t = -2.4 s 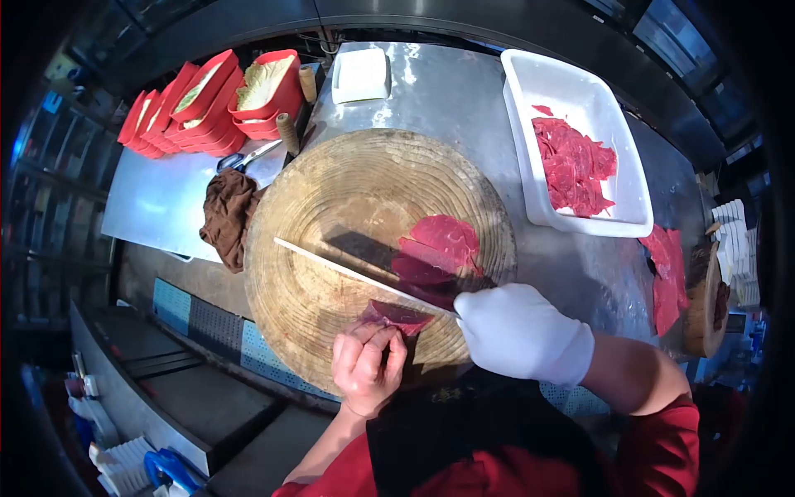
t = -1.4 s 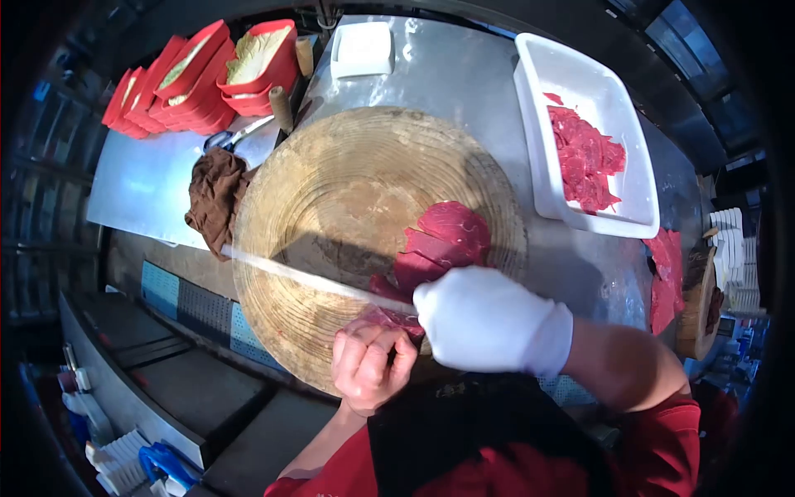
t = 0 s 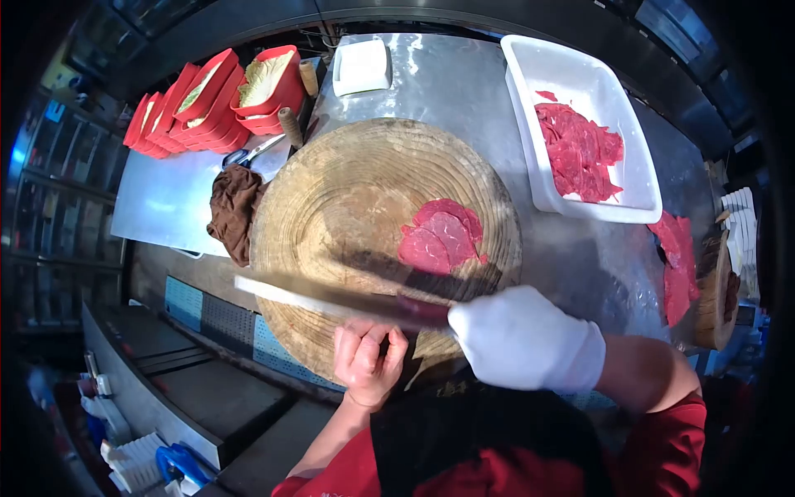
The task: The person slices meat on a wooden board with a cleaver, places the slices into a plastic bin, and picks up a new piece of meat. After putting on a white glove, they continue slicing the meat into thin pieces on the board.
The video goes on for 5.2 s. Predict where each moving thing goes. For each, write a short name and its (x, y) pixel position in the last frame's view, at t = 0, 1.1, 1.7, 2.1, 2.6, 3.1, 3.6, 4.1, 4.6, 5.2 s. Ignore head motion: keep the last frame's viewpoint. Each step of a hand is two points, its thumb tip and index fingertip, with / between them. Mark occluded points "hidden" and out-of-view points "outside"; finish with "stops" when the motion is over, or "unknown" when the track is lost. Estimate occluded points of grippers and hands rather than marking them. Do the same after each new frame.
steel cleaver: (350, 304) (335, 267) (393, 343) (308, 300) (393, 350) (325, 315) (357, 340) (356, 332) (331, 292) (369, 343)
chunk of raw red meat: (388, 323) (392, 314) (392, 310) (366, 301) (389, 314) (378, 303) (389, 314) (382, 313) (385, 324) (386, 315)
left hand: (392, 329)/(389, 328) (392, 326)/(389, 325) (396, 341)/(390, 337) (396, 327)/(384, 323) (391, 343)/(386, 336) (398, 332)/(384, 325) (389, 340)/(382, 337) (396, 345)/(382, 338) (384, 335)/(377, 334) (391, 347)/(377, 337)
right hand: (471, 341)/(474, 332) (436, 319)/(441, 308) (515, 368)/(522, 362) (398, 343)/(404, 334) (511, 380)/(518, 374) (424, 352)/(434, 347) (485, 369)/(489, 365) (462, 363)/(470, 357) (452, 341)/(453, 332) (486, 364)/(492, 359)

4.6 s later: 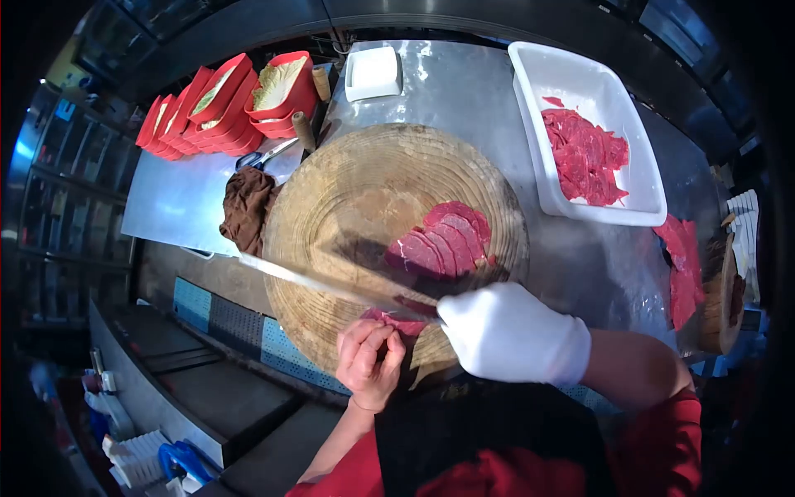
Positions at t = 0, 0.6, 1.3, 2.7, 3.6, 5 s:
steel cleaver: (344, 288) (380, 340) (384, 347) (400, 346) (349, 233) (394, 351)
right hand: (461, 337)/(461, 328) (493, 361)/(500, 356) (503, 371)/(504, 364) (517, 361)/(520, 350) (440, 303)/(449, 298) (507, 377)/(512, 373)

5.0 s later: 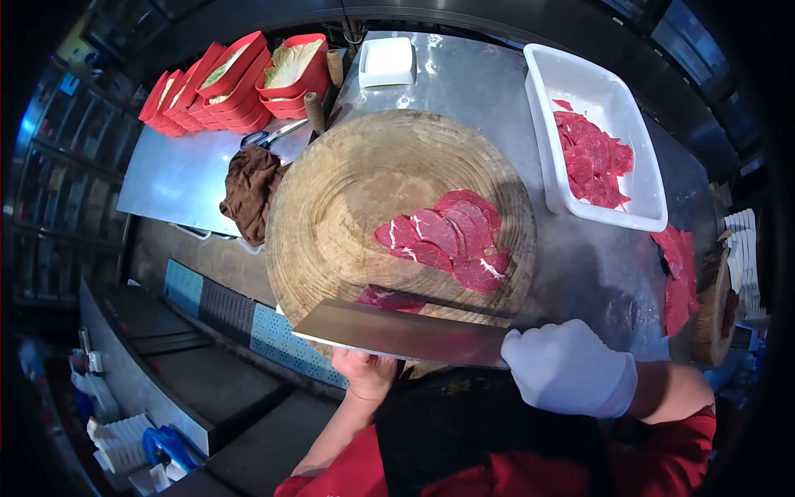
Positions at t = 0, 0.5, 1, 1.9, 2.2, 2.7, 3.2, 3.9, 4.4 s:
steel cleaver: (404, 335) (363, 312) (331, 241) (304, 286) (350, 258) (380, 327) (320, 250) (402, 338) (328, 276)
chunk of raw red meat: (390, 301) (389, 297) (386, 305) (375, 286) (390, 307) (389, 300) (386, 297) (403, 309) (394, 312)
left hand: (394, 330)/(388, 327) (398, 324)/(381, 311) (389, 317)/(380, 312) (388, 316)/(383, 310) (390, 319)/(381, 317) (397, 334)/(390, 328) (410, 321)/(402, 314) (411, 339)/(395, 330) (408, 324)/(395, 319)
right hand: (517, 365)/(523, 361) (482, 340)/(489, 337) (432, 292)/(442, 289) (398, 319)/(404, 307) (469, 308)/(472, 303) (500, 349)/(505, 341) (409, 308)/(417, 298) (525, 363)/(531, 356) (424, 312)/(433, 306)

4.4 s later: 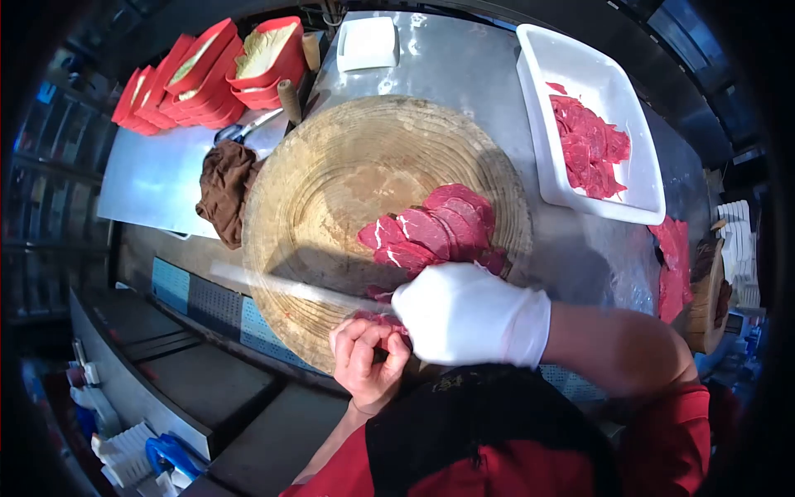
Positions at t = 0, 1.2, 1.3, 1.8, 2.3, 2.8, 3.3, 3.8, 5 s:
steel cleaver: (308, 292) (320, 256) (328, 245) (396, 357) (286, 306) (405, 361) (337, 337) (343, 326) (344, 318)
chunk of raw red meat: (383, 322) (384, 324) (389, 327) (387, 321) (357, 315) (388, 326) (377, 324) (386, 342) (385, 339)
left hand: (398, 333)/(384, 329) (395, 337)/(383, 336) (393, 338)/(380, 337) (394, 348)/(379, 342) (399, 338)/(382, 330) (395, 350)/(383, 346) stops
right hand: (415, 326)/(425, 319) (418, 326)/(423, 313) (446, 320)/(448, 309) (524, 380)/(530, 373) (393, 340)/(396, 326) (527, 384)/(532, 378) (448, 367)/(459, 360) (476, 360)/(483, 354) (475, 361)/(477, 353)

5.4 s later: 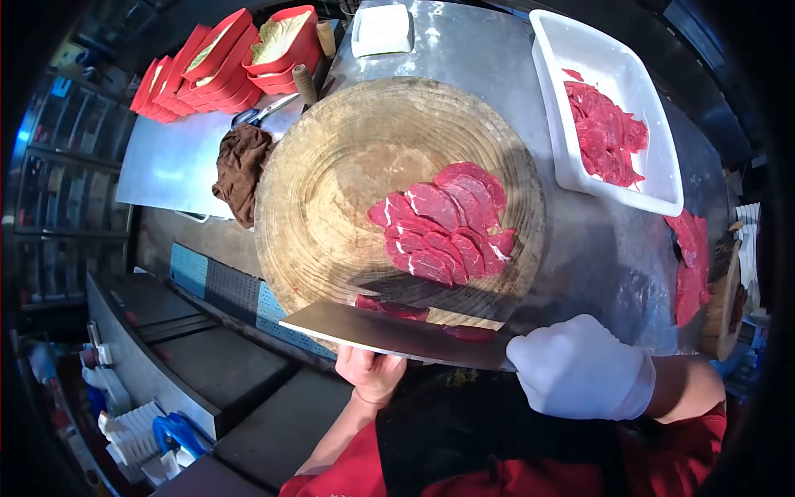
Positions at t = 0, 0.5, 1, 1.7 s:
steel cleaver: (400, 337) (310, 300) (365, 322) (343, 316)
chunk of raw red meat: (391, 308) (375, 305) (388, 314) (380, 308)
right hand: (526, 372)/(533, 364) (419, 348)/(423, 337) (502, 358)/(507, 352) (471, 353)/(473, 346)

